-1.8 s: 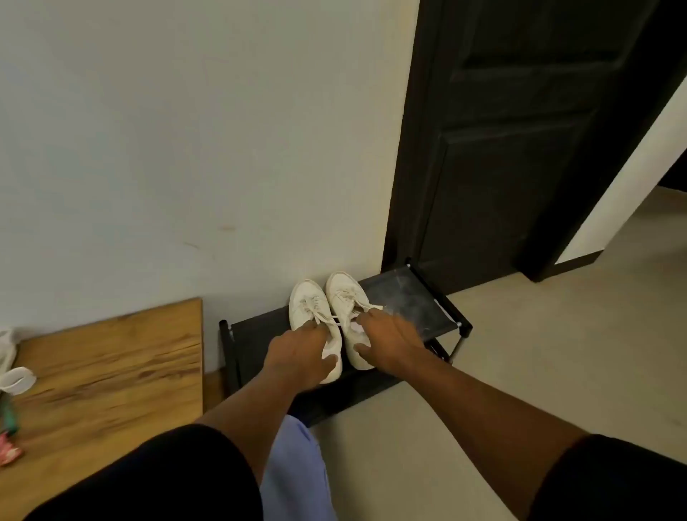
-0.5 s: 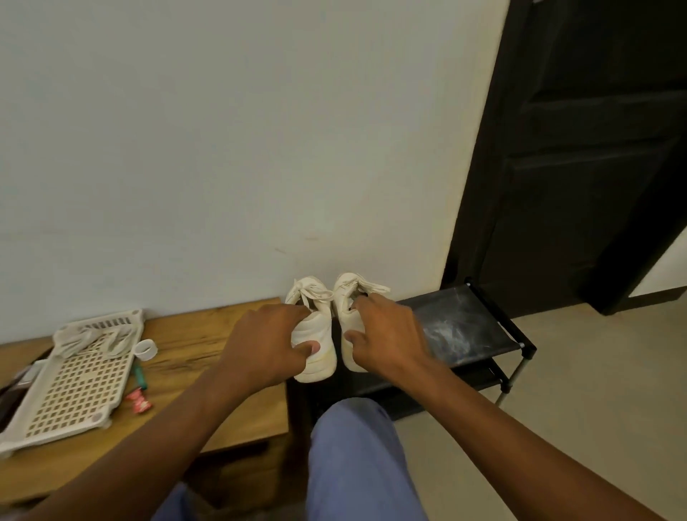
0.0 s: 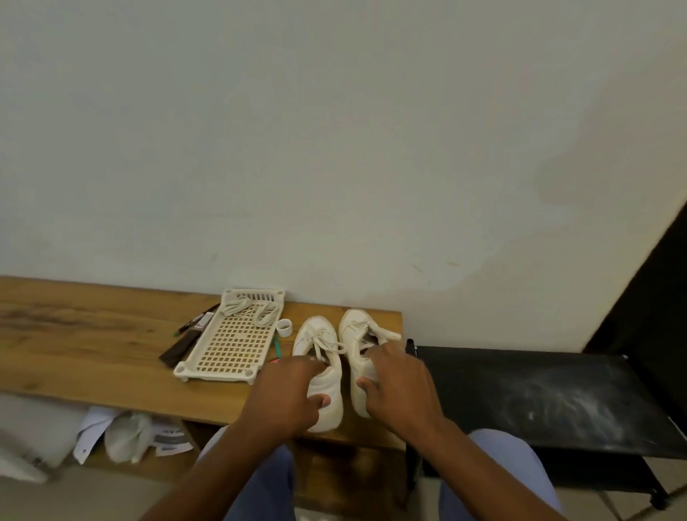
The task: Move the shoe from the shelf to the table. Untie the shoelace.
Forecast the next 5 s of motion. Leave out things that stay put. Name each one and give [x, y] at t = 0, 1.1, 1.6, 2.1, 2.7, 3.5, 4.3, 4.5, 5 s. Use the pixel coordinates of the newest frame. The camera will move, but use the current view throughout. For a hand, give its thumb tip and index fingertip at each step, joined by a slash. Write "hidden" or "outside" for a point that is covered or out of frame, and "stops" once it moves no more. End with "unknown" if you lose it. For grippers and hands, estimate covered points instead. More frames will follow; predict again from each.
white sneaker (left foot): [321, 371] [331, 353] stops
left hand: [334, 389]/[329, 350] [335, 385]/[336, 354] [342, 374]/[343, 354] [365, 330]/[365, 316] [365, 320]/[370, 320] [338, 304]/[336, 286] [370, 326]/[370, 327] [361, 323]/[364, 326] [363, 321]/[361, 307]
right hand: [354, 374]/[362, 346] [365, 374]/[370, 361] [366, 373]/[367, 366] [376, 336]/[383, 319] [376, 339]/[381, 336] [369, 330]/[369, 325] [373, 326]/[373, 323] [370, 335]/[373, 333] [376, 324]/[373, 316]

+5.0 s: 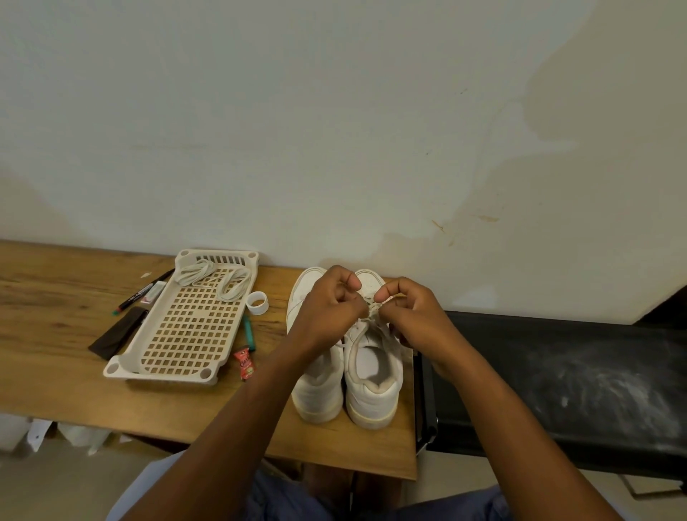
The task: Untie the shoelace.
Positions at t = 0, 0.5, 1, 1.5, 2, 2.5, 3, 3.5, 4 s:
left hand: [360, 307]/[357, 288] [293, 285]/[271, 249] [376, 323]/[378, 309] [366, 324]/[375, 298] [357, 322]/[375, 310] [381, 319]/[375, 314] [391, 331]/[384, 318] [321, 283]/[322, 275] [372, 313]/[372, 313]
right hand: [379, 311]/[374, 300] [439, 280]/[444, 272] [372, 330]/[397, 326] [381, 321]/[399, 313] [396, 323]/[403, 315] [387, 323]/[394, 323] [392, 324]/[400, 320] [392, 324]/[400, 321] [386, 323]/[399, 322]

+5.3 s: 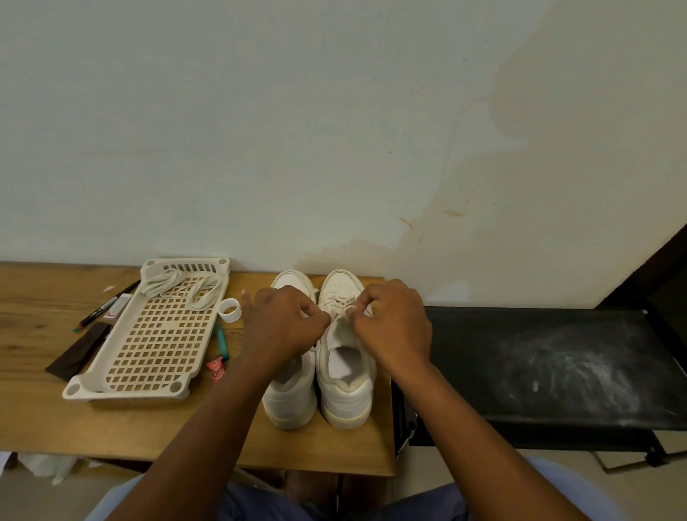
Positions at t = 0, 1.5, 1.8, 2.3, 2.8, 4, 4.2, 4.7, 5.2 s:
white shoelace: [341, 308] [362, 305] [347, 309] [349, 311] [351, 315] [338, 304] [346, 307] [337, 306] [336, 306]
left hand: [323, 309]/[316, 324] [325, 306]/[320, 318] [341, 312]/[346, 300] [333, 303]/[334, 305] [348, 317]/[346, 315] [306, 285]/[307, 277] [342, 311]/[340, 294] [286, 284]/[280, 280] [337, 309]/[314, 330]
right hand: [361, 304]/[362, 306] [396, 275]/[395, 283] [355, 311]/[368, 311] [366, 318]/[369, 329] [361, 315]/[366, 326] [366, 315]/[367, 325] [365, 316]/[366, 324] [361, 314]/[367, 323] [341, 314]/[341, 301]

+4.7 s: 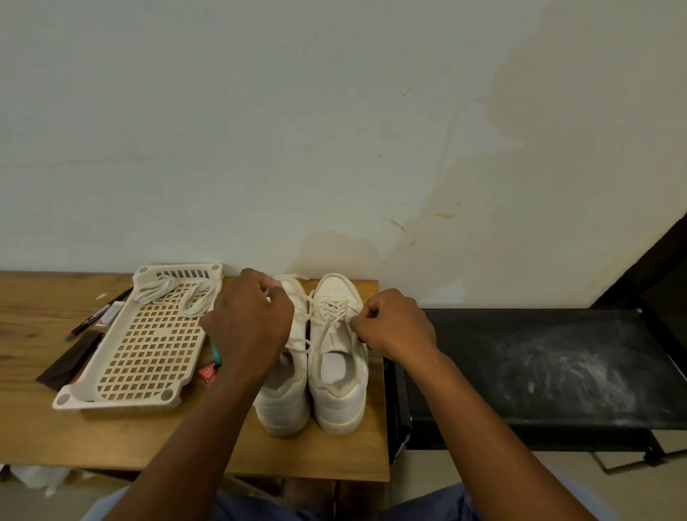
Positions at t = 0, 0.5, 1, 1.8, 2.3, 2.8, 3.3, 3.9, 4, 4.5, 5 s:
white shoelace: [328, 310] [328, 310] [329, 311] [326, 309] [331, 309] [329, 309] [336, 312] [342, 315] [339, 311] [337, 319] [334, 311]
left hand: [277, 289]/[271, 285] [328, 314]/[305, 334] [306, 315]/[298, 337] [310, 310]/[301, 333] [309, 311]/[300, 333] [307, 310]/[298, 332] [330, 319]/[336, 307] [337, 318]/[331, 322] [326, 305]/[320, 311] [343, 324]/[339, 318] [321, 300]/[321, 278]
right hand: [353, 318]/[359, 327] [333, 319]/[332, 305] [342, 308]/[342, 301] [333, 306]/[336, 307] [354, 294]/[352, 296] [345, 294]/[341, 299] [335, 312]/[356, 316] [351, 316]/[358, 325] stops

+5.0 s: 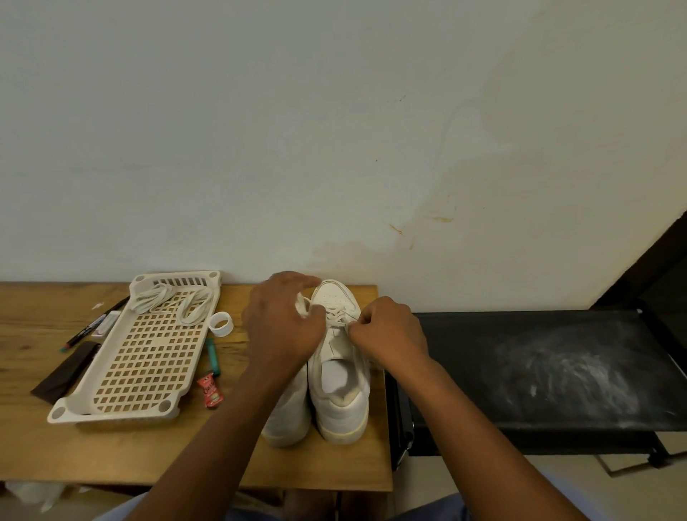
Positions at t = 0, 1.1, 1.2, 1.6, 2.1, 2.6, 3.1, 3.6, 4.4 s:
left hand: [320, 307]/[320, 284] [282, 283]/[284, 281] [290, 290]/[281, 281] [327, 319]/[307, 335] [306, 315]/[300, 334] [308, 314]/[303, 333] [309, 315]/[301, 333] [310, 317]/[304, 333] [328, 315]/[331, 300]
right hand: [352, 324]/[360, 335] [351, 324]/[362, 337] [346, 323]/[358, 334] [331, 327]/[328, 319] [345, 304]/[344, 308] [325, 320]/[330, 316] [351, 299]/[353, 290] [387, 287]/[379, 296] [344, 311]/[365, 298]

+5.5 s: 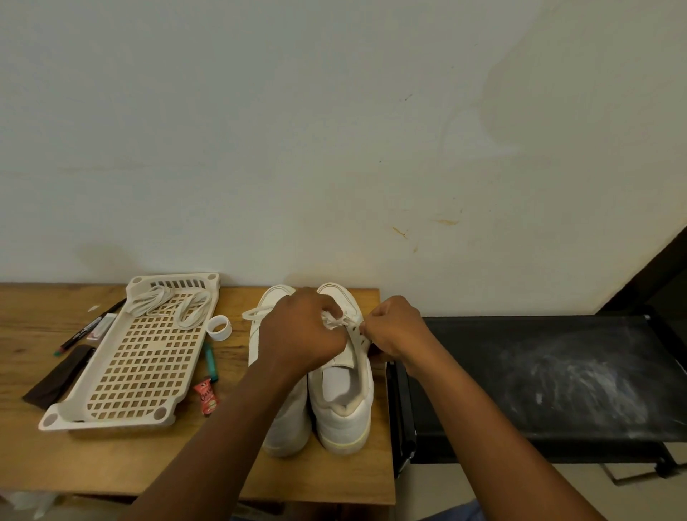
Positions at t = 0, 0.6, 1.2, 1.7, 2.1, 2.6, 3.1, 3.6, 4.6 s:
white shoelace: [337, 321] [337, 323] [326, 310] [327, 312] [335, 320] [332, 314] [323, 314] [329, 317] [321, 320]
left hand: [338, 324]/[339, 310] [343, 323]/[338, 321] [335, 301]/[331, 315] [319, 303]/[314, 278] [337, 312]/[333, 311] [340, 312]/[335, 303] [273, 270]/[274, 276] [332, 316]/[299, 335] [309, 325]/[305, 339]
right hand: [361, 327]/[362, 328] [361, 325]/[363, 329] [359, 325]/[362, 328] [361, 325]/[362, 327] [359, 324]/[362, 326] [362, 327]/[362, 328] [360, 325]/[362, 328] [337, 328]/[331, 318] [330, 317]/[330, 320]

